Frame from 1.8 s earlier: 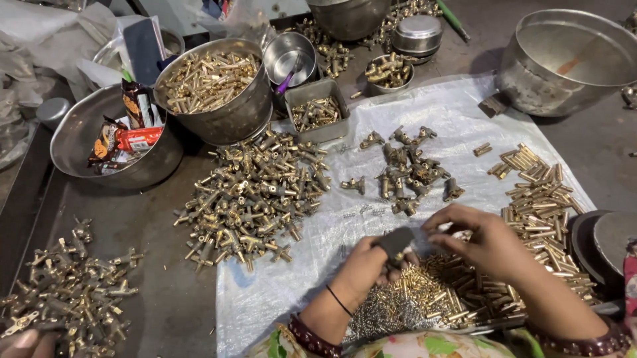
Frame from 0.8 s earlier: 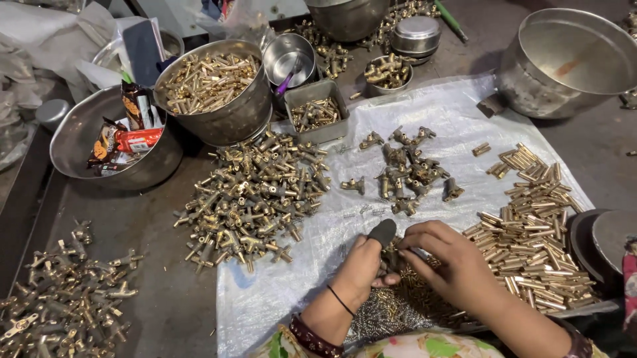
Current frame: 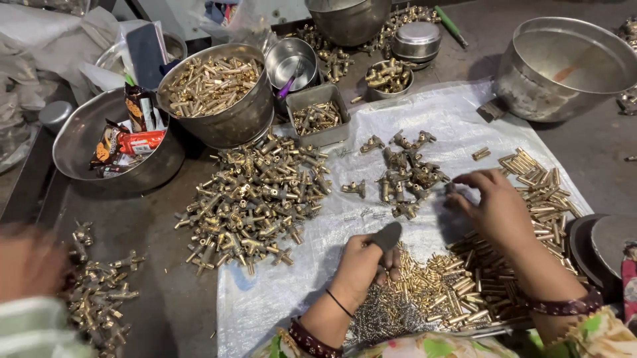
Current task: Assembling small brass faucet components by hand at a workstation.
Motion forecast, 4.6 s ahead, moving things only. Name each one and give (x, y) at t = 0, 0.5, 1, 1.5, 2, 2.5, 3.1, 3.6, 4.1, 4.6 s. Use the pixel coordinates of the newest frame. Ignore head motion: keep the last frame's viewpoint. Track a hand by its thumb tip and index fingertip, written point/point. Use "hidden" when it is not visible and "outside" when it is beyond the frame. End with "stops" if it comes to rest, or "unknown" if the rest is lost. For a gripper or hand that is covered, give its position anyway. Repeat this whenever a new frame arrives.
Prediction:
brass faucet valve body: (451, 191) (401, 243) (394, 235) (412, 244) (405, 236) (410, 241) (403, 232) (394, 229) (426, 236) (428, 241)
left hand: (394, 236)/(394, 259) (404, 261)/(412, 246) (398, 253)/(401, 235) (418, 261)/(421, 240) (423, 248)/(423, 236) (408, 260)/(415, 237) (417, 251)/(421, 251) (393, 207)/(404, 230) (418, 219)/(434, 239) (419, 213)/(434, 236)
right hand: (450, 203)/(453, 189) (418, 241)/(418, 227) (427, 243)/(423, 229) (432, 248)/(425, 238) (501, 218)/(507, 204) (444, 237)/(435, 226) (423, 254)/(417, 236) (459, 255)/(438, 240) (465, 233)/(453, 216) (447, 250)/(442, 236)

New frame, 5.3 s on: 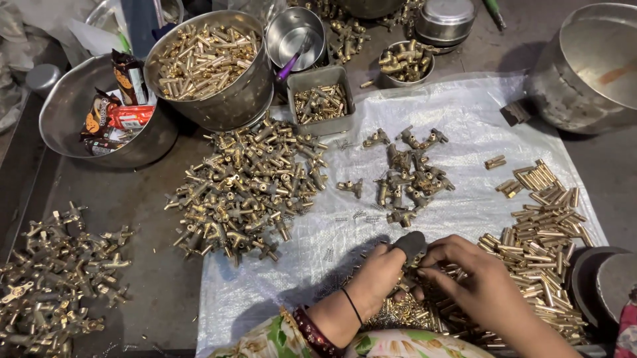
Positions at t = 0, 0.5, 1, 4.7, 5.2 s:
brass faucet valve body: (411, 268) (414, 271) (417, 284) (409, 285) (405, 280)
left hand: (410, 245)/(424, 260) (417, 240)/(426, 269) (423, 250)/(431, 282) (401, 265)/(420, 268) (404, 259)/(417, 271)
right hand: (428, 277)/(431, 263) (591, 238)/(587, 231) (590, 252)/(587, 245) unknown

